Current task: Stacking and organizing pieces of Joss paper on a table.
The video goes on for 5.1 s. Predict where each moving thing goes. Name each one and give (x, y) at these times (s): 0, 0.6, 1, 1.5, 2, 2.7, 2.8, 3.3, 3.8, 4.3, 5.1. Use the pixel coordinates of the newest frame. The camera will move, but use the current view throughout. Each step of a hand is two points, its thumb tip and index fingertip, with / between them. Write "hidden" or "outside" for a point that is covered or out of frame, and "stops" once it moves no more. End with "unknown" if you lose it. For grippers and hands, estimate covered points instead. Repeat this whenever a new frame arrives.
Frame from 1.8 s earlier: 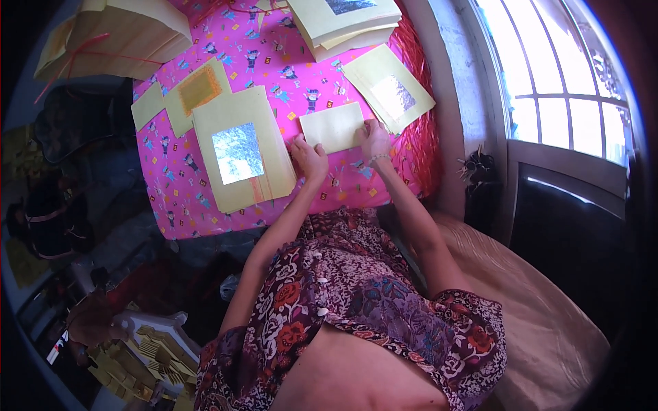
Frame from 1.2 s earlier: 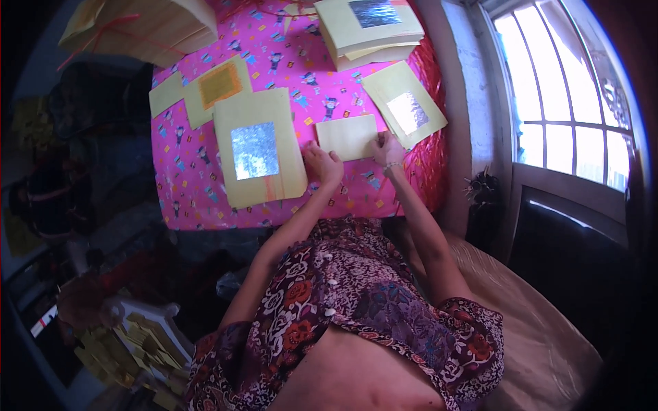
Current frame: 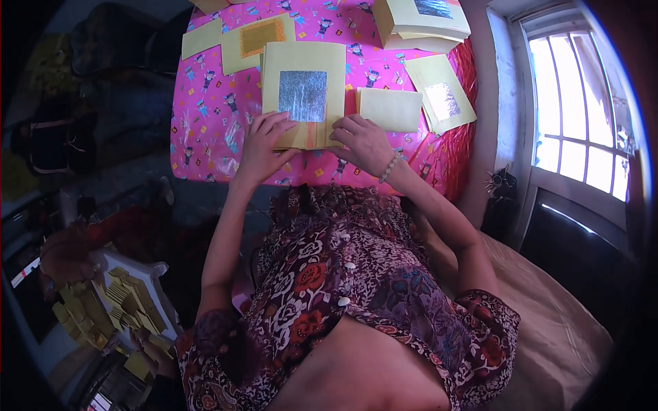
sheaf of yellow silver-foil joss paper: (303, 95) (302, 93) (302, 93) (301, 94) (300, 92) (305, 98) (306, 95) (307, 30) (307, 54) (306, 110) (304, 100)
left hand: (295, 151)/(293, 122) (294, 144)/(290, 130) (291, 140)/(291, 134) (293, 140)/(292, 134) (291, 139)/(291, 133) (276, 118)/(276, 109) (278, 115)/(278, 106) (260, 34)/(251, 19) (268, 60)/(258, 45) (280, 127)/(280, 113) (282, 107)/(263, 87)
right hand: (334, 150)/(336, 137) (333, 136)/(341, 132) (333, 142)/(340, 135) (333, 141)/(340, 137) (333, 143)/(338, 135) (343, 134)/(340, 115) (342, 125)/(335, 108) (347, 24)/(344, 17) (340, 53)/(338, 41) (348, 112)/(335, 106) (332, 104)/(350, 110)

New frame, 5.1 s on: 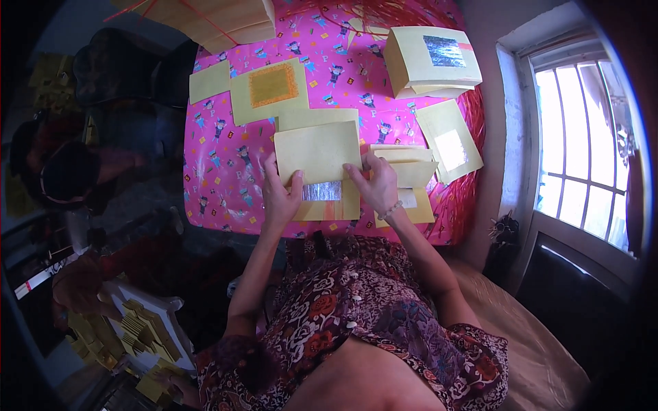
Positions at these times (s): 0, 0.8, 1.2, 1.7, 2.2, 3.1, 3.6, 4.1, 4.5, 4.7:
sheaf of yellow silver-foil joss paper: (318, 153) (318, 153) (317, 153) (318, 151) (317, 148) (316, 143) (316, 145) (313, 138) (341, 128) (396, 145)
left hand: (299, 172)/(280, 152) (299, 170)/(286, 153) (298, 169)/(288, 153) (314, 172)/(306, 164) (317, 172)/(305, 164) (311, 172)/(300, 169) (293, 171)/(283, 173) (281, 152)/(270, 153) (303, 151)/(284, 135) (371, 172)/(354, 149)
right hand: (348, 168)/(365, 172) (349, 169)/(363, 169) (347, 166)/(362, 168) (350, 162)/(366, 153) (330, 177)/(340, 173) (323, 173)/(336, 163) (322, 174)/(337, 159) (324, 169)/(334, 163) (378, 137)/(401, 115) (431, 149)/(428, 134)

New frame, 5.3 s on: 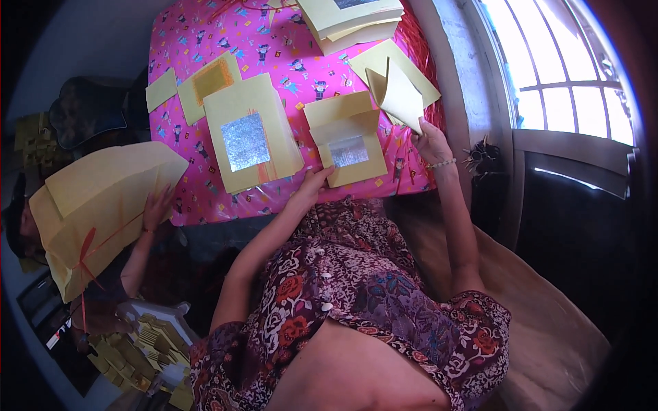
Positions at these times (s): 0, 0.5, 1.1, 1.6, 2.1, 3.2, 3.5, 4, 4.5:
folded yellow joss paper stack: (345, 139) (345, 131) (313, 115) hidden hidden hidden hidden hidden hidden
sheaf of yellow silver-foil joss paper: (398, 96) (411, 86) (363, 123) (336, 118) (338, 120) (338, 115) stops
left hand: (331, 166)/(328, 166) (313, 145)/(325, 151) (318, 131)/(323, 129) (316, 128)/(311, 129) (322, 134)/(309, 131) (334, 136)/(323, 117) (341, 138)/(336, 125) (340, 135)/(335, 121) (341, 152)/(342, 137)
right hand: (420, 117)/(412, 114) (433, 108)/(423, 103) (390, 123)/(381, 109) (362, 117)/(362, 114) (363, 123)/(370, 117) (363, 123)/(371, 110) (361, 124)/(360, 103) (364, 116)/(361, 100) (372, 111)/(370, 96)

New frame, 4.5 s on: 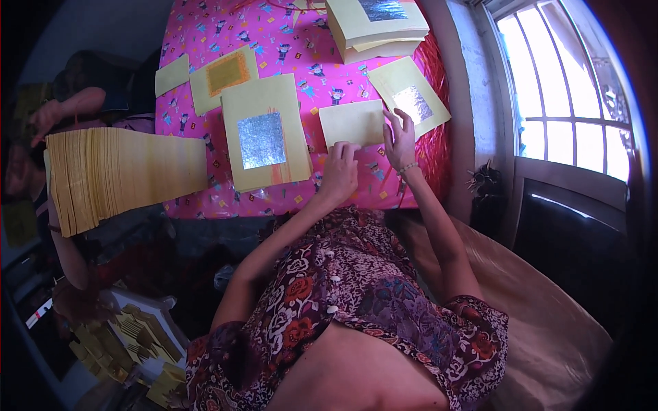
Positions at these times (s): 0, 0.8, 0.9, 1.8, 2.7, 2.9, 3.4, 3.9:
sheaf of yellow silver-foil joss paper: (263, 134) (265, 133) (266, 132) (266, 132) (266, 132) (265, 131) (271, 145) (265, 110)
left hand: (354, 162)/(357, 148) (276, 183)/(270, 163) (275, 184)/(269, 164) (275, 186)/(269, 166) (273, 184)/(269, 165) (268, 182)/(267, 164) (253, 165)/(254, 153) (241, 128)/(237, 129)
right hand: (386, 126)/(387, 111) (306, 179)/(305, 165) (305, 175)/(306, 166) (304, 165)/(307, 162) (301, 164)/(307, 159) (300, 162)/(307, 157) (304, 137)/(302, 129) (298, 112)/(309, 116)

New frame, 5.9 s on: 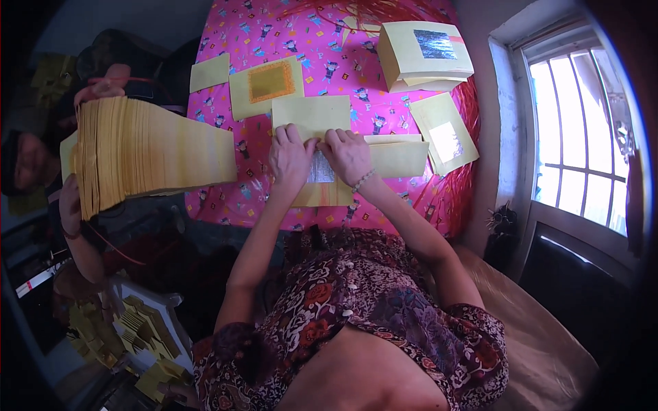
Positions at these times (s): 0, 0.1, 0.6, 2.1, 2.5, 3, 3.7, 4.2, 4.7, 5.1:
sheaf of yellow silver-foil joss paper: (313, 120) (311, 121) (311, 121) (448, 145) (392, 150) (386, 155) (391, 152) (390, 152) (400, 152) (414, 159)
left hand: (314, 139)/(292, 131) (312, 139)/(290, 129) (308, 141)/(290, 124) (396, 200)/(388, 178) (376, 195)/(378, 169) (375, 202)/(379, 173) (384, 181)/(387, 165) (378, 176)/(382, 168) (377, 172)/(382, 154) (380, 170)/(386, 151)
right hand: (320, 145)/(330, 142) (321, 148)/(331, 145) (325, 149)/(336, 146) (462, 162)/(460, 154) (409, 156)/(410, 151) (402, 159)/(408, 156) (403, 160)/(412, 155) (397, 162)/(408, 157) (400, 154)/(412, 149) (407, 125)/(415, 120)

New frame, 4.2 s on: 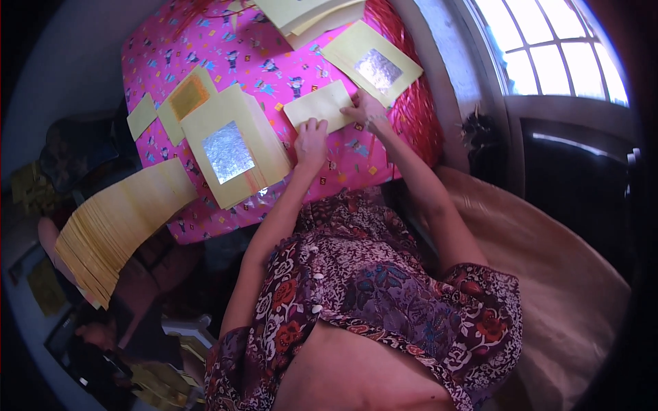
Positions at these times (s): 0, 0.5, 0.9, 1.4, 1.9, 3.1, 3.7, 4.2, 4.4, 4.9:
sheaf of yellow silver-foil joss paper: (319, 108) (328, 105) (334, 109) stops
sheaf of yellow silver-foil joss paper: (229, 148) (229, 148) (229, 148) (236, 140) (235, 132) (236, 128) (238, 133) (238, 134) (235, 138) (232, 126)
left hand: (324, 135)/(324, 125) (322, 131)/(319, 111) (318, 130)/(315, 109) (262, 186)/(246, 161) (254, 182)/(242, 158) (250, 171)/(240, 154) (258, 175)/(246, 158) (239, 182)/(233, 164) (223, 170)/(220, 158) (216, 147)/(207, 143)
right hand: (342, 110)/(354, 101) (339, 102)/(353, 91) (323, 74)/(333, 63) (288, 169)/(275, 144) (269, 162)/(266, 157) (273, 149)/(276, 143) (280, 151)/(284, 147) (278, 148)/(286, 141) (281, 158)/(289, 144) (274, 124)/(290, 122)

